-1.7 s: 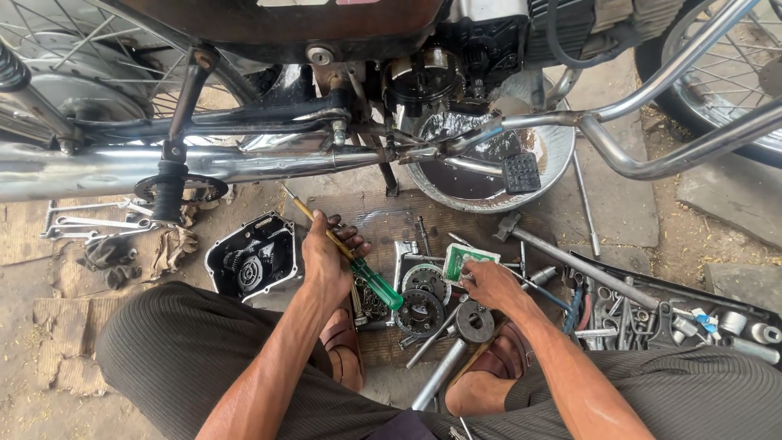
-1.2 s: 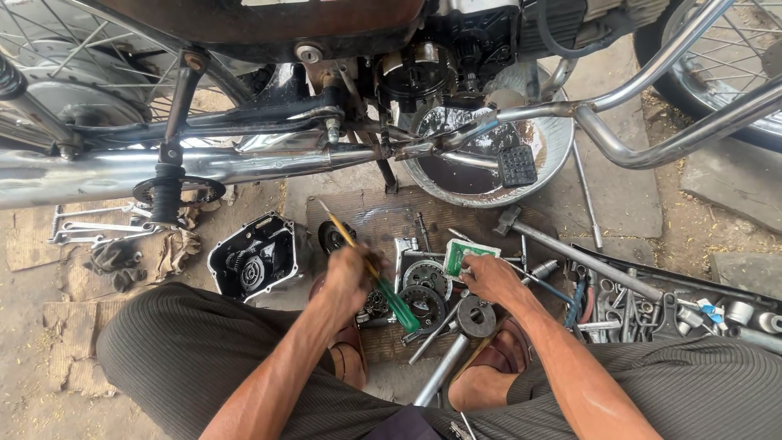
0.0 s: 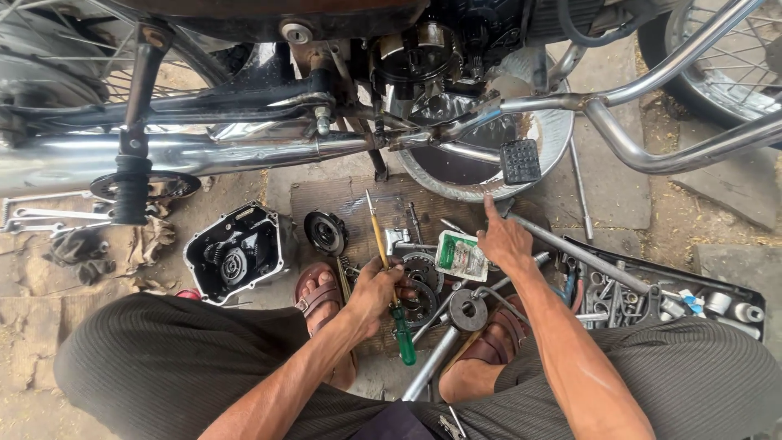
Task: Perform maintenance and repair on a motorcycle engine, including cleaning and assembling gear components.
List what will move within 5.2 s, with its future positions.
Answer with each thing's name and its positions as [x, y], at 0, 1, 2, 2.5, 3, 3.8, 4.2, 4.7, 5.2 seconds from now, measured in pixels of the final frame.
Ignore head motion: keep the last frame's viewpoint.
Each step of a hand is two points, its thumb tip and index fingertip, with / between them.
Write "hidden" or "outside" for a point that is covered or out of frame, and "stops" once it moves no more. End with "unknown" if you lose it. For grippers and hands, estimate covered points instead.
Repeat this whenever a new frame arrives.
round metal oil basin: [483, 128] [480, 123] [481, 127] [480, 126] [480, 125] [472, 122] [477, 124] [474, 123] [459, 127]
right hand: [476, 235]/[489, 195] [466, 208]/[476, 187] [461, 214]/[472, 195] [462, 215]/[473, 194] [466, 210]/[476, 189] [481, 183]/[479, 166] [481, 168]/[486, 165] [499, 163]/[497, 164] [494, 212]/[477, 186]

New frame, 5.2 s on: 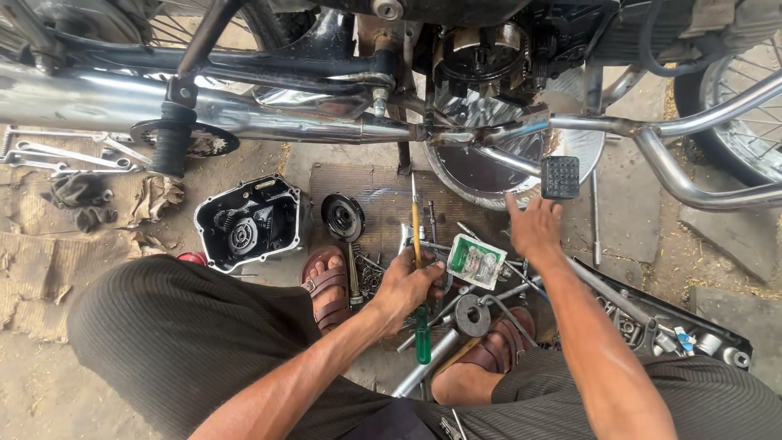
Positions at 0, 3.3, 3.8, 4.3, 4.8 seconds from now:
green-handled screwdriver with yellow shaft: [418, 269] hidden hidden [417, 242] [397, 259]
round metal oil basin: [513, 132] hidden hidden [526, 151] [526, 151]

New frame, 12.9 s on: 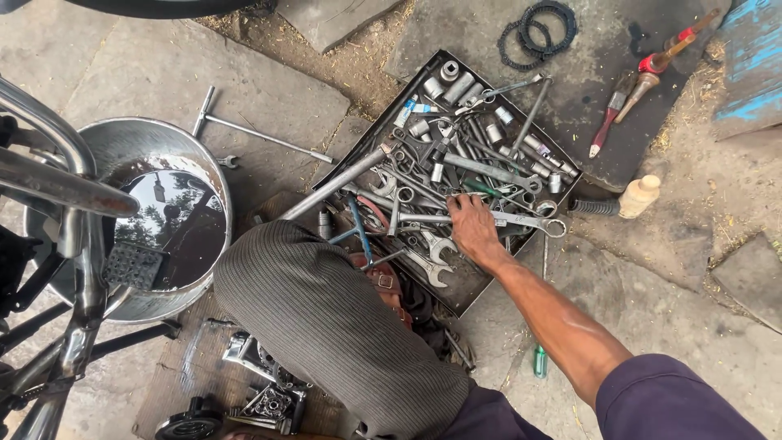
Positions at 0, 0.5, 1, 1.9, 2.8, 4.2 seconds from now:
small green and white plastic tray: hidden hidden [273, 301] [273, 301] [273, 301] [247, 274]
small metal socket tool: [439, 169] [438, 175] [431, 177] hidden [308, 224] [272, 229]
right hand: [462, 216]/[453, 197] [431, 195]/[437, 181] [422, 164]/[425, 156] [336, 286]/[334, 280] [323, 268]/[319, 254] [264, 252]/[251, 245]

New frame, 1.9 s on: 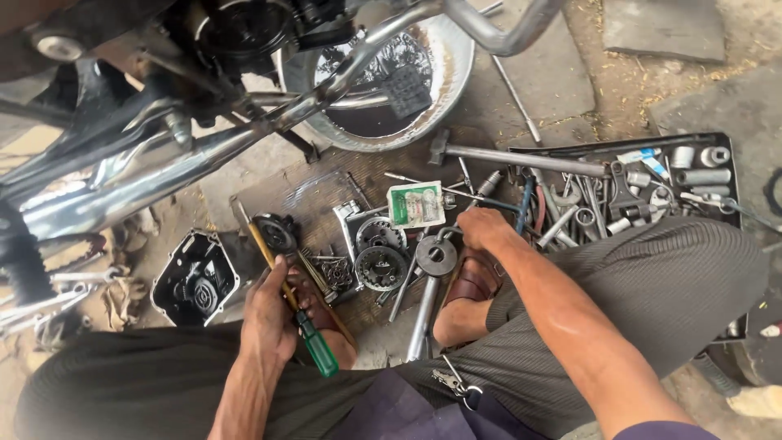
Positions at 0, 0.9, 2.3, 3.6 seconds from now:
green-handled screwdriver with yellow shaft: [287, 293] [289, 290] [282, 286] [310, 281]
small green and white plastic tray: [415, 204] [415, 204] [422, 171] [450, 161]
small metal socket tool: hidden [495, 174] [471, 154] hidden
left hand: [278, 258]/[291, 269] [278, 258]/[293, 262] [273, 255]/[282, 264] [295, 245]/[304, 246]
right hand: [470, 237]/[468, 232] [481, 216]/[486, 203] [457, 165]/[453, 152] [485, 146]/[490, 136]

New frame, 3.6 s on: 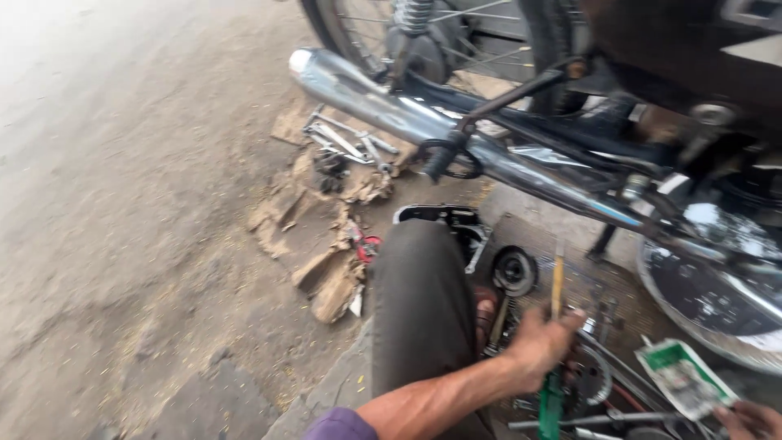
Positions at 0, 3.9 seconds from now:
small green and white plastic tray: [684, 379] outside
left hand: [586, 315]/[575, 317] [489, 318]/[483, 327]
right hand: [731, 409]/[747, 408] outside

